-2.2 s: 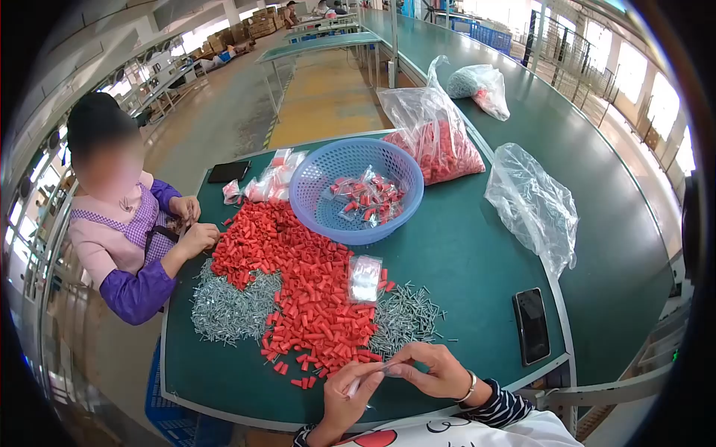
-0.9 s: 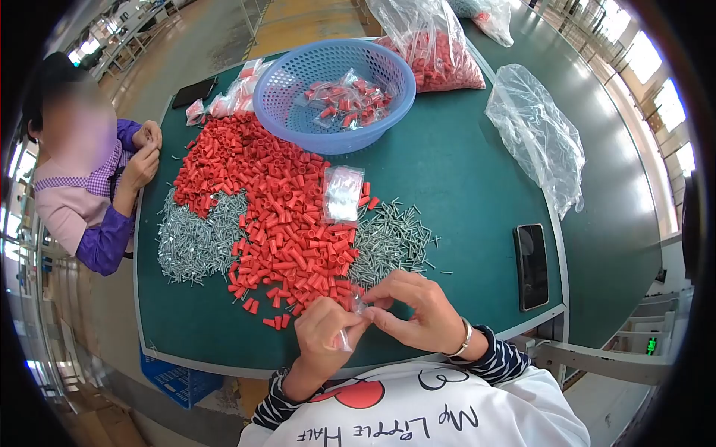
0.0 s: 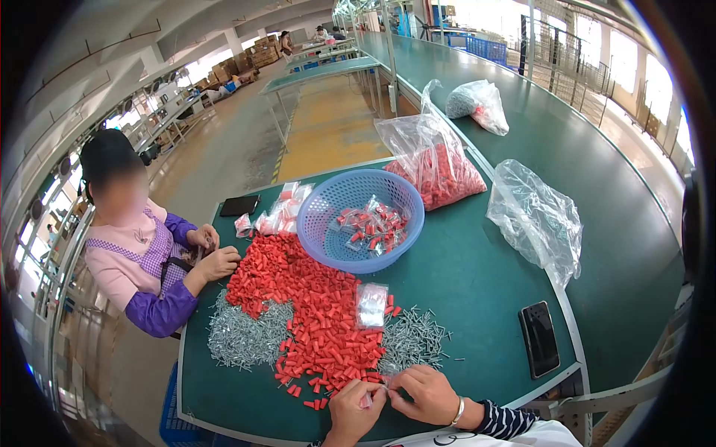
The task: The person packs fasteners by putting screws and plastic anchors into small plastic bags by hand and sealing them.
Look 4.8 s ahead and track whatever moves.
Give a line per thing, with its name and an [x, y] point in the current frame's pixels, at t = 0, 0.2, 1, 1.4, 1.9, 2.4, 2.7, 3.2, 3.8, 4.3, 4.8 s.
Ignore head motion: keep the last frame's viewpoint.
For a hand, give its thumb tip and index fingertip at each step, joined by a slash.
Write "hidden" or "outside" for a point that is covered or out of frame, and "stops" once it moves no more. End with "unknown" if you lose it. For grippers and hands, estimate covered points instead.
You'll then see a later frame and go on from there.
small clear zip bag: [385, 381] [381, 386] [388, 396] [395, 407] [389, 409] stops
folded bunch of small zip bags: [366, 400] [364, 401] [371, 414] [375, 424] [371, 419] stops
pinch of silver screws: hidden hidden hidden hidden hidden hidden [404, 355] [404, 361] [393, 387] [391, 398] hidden
left hand: [383, 390]/[379, 387] [381, 389]/[375, 392] [386, 402]/[382, 395] [401, 421]/[394, 398] [400, 415]/[390, 400] [402, 413]/[392, 398] [401, 411]/[391, 397] stops
right hand: [391, 396]/[393, 389] [391, 399]/[388, 389] [397, 403]/[396, 396] [408, 420]/[400, 415] [416, 402]/[403, 391] [404, 363]/[402, 353] [411, 359]/[404, 351] [409, 360]/[403, 353] [399, 386]/[394, 378] [400, 401]/[390, 393] [416, 381]/[407, 374]

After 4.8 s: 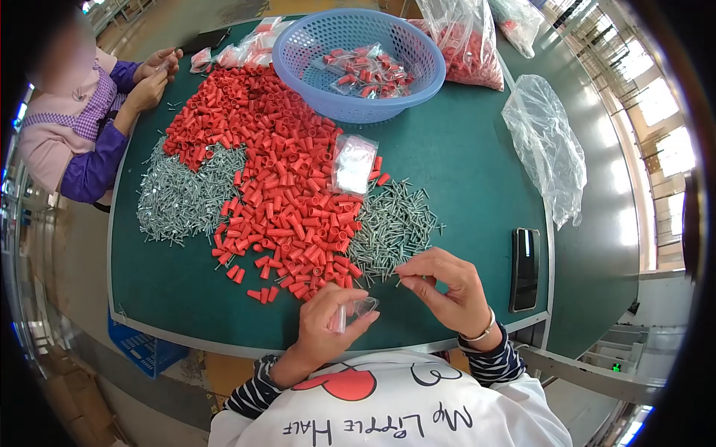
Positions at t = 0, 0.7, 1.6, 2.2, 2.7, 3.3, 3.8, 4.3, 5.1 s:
small clear zip bag: [360, 308] [354, 313] [356, 299] [354, 309] [352, 304] [351, 297] [357, 303] [379, 298] [392, 171]
red plastic anchor: hidden hidden hidden hidden [355, 259] [350, 297] hidden hidden hidden
left hand: [372, 316]/[363, 294] [369, 321]/[359, 300] [369, 310]/[359, 289] [365, 315]/[355, 294] [365, 312]/[353, 290] [361, 306]/[346, 287] [357, 306]/[350, 298] [376, 299]/[374, 296] unknown
right hand: [408, 285]/[400, 272] [349, 253]/[336, 236] [392, 291]/[385, 280] [368, 271]/[364, 255] [355, 274]/[352, 254] [381, 308]/[368, 291] [381, 313]/[374, 303] [409, 305]/[407, 296] unknown

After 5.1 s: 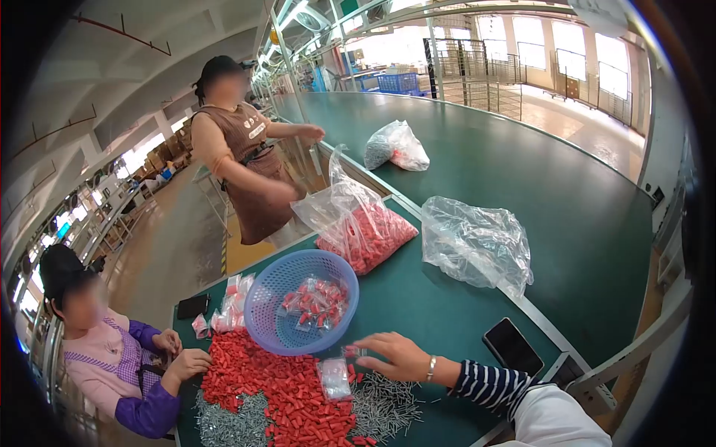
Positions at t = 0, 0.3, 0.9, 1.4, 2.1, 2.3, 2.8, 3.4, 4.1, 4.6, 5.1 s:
small clear zip bag: [358, 370] [354, 348] stops
folded bunch of small zip bags: hidden hidden [376, 440] outside outside outside outside outside outside outside outside

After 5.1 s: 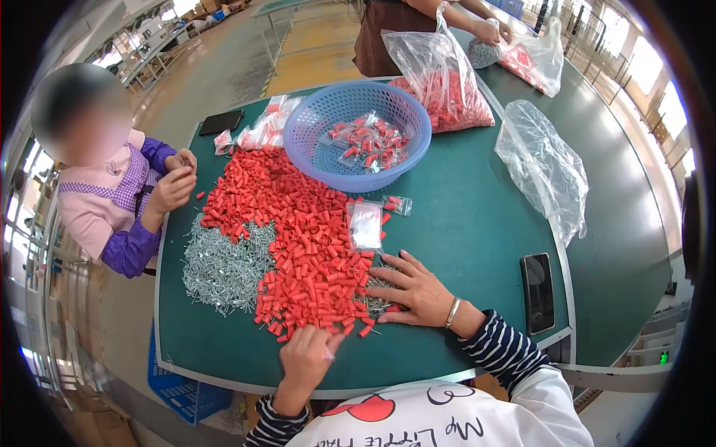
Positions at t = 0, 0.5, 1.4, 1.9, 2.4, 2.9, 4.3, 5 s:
small clear zip bag: hidden hidden hidden hidden [373, 363] [383, 338] [380, 339] [365, 324]
folded bunch of small zip bags: [328, 354] [322, 355] [321, 357] [338, 355] [357, 356] [350, 355] [366, 359] [345, 350]
left hand: [340, 338]/[328, 342] [337, 351]/[342, 343] [331, 336]/[349, 333] [344, 337]/[366, 337] [356, 322]/[359, 308] [376, 341]/[375, 329] [386, 342]/[377, 334] [366, 335]/[361, 332]
right hand: [381, 321]/[369, 291] [391, 439]/[364, 436] [356, 368]/[361, 354] [358, 368]/[356, 358] [382, 342]/[379, 331] [398, 336]/[393, 318] [391, 339]/[391, 333] [380, 345]/[372, 336]

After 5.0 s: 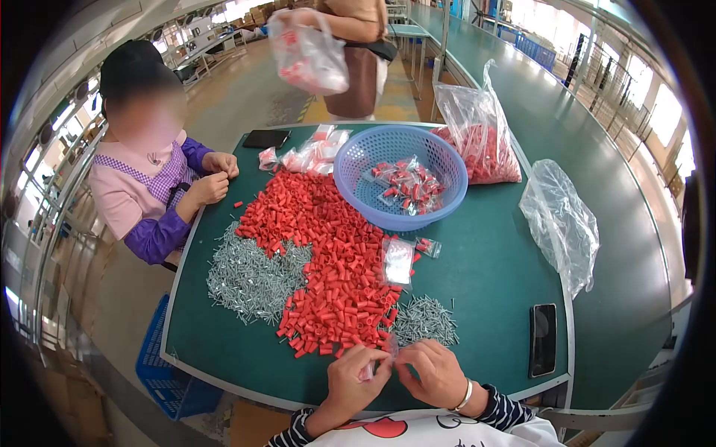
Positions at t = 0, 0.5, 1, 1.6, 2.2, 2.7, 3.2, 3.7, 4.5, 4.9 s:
small clear zip bag: [390, 349] [393, 355] [393, 368] [391, 374] [395, 374] [399, 367] [395, 365] [394, 366] [398, 368] [401, 368]
folded bunch of small zip bags: [367, 371] [374, 374] [364, 370] [358, 373] [380, 387] [380, 376] [377, 375] [376, 374] [379, 377] [382, 379]
pinch of silver screws: hidden hidden hidden hidden hidden hidden [424, 328] [444, 323] [423, 347] [411, 359]
left hand: [388, 360]/[385, 355] [390, 362]/[386, 360] [392, 362]/[389, 359] [385, 363]/[381, 359] [397, 381]/[400, 359] [406, 374]/[403, 352] [402, 372]/[398, 352] [401, 371]/[397, 353] [405, 375]/[402, 355] [406, 376]/[403, 354]
right hand: [401, 369]/[398, 359] [404, 374]/[396, 359] [405, 378]/[402, 368] [402, 381]/[405, 373] [403, 379]/[406, 368] [433, 336]/[432, 321] [427, 331]/[431, 326] [444, 322]/[441, 323] [446, 355]/[446, 351] [417, 362]/[416, 355]

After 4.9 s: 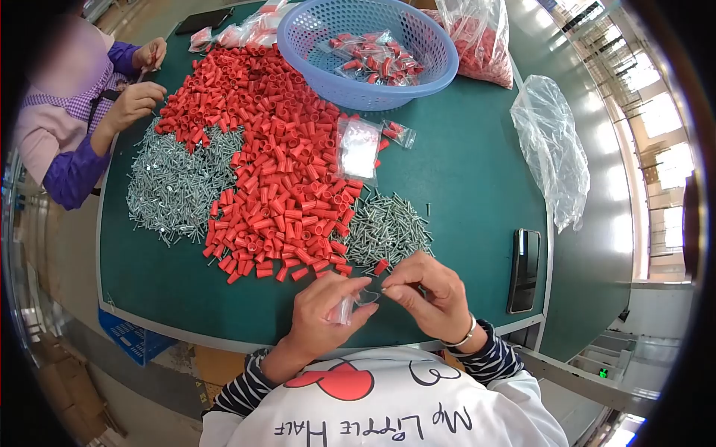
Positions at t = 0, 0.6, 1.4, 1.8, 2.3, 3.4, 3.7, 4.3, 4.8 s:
small clear zip bag: [364, 298] [366, 303] [357, 310] [355, 310] [355, 307] [335, 309] [344, 294] [341, 305] hidden
folded bunch of small zip bags: [340, 313] [344, 314] [334, 325] [334, 324] [337, 322] [325, 322] [331, 311] hidden hidden
left hand: [371, 308]/[367, 280] [372, 308]/[369, 282] [362, 318]/[359, 293] [361, 316]/[357, 292] [363, 313]/[359, 289] [345, 316]/[330, 293] [351, 307]/[335, 284] [352, 301]/[339, 289] [355, 297]/[345, 284]
right hand: [388, 295]/[387, 285] [421, 294]/[419, 283] [405, 328]/[403, 318] [405, 316]/[395, 306] [384, 325]/[370, 312] [352, 286]/[335, 275] [363, 284]/[337, 273] [346, 308]/[327, 304] [345, 307]/[335, 295]

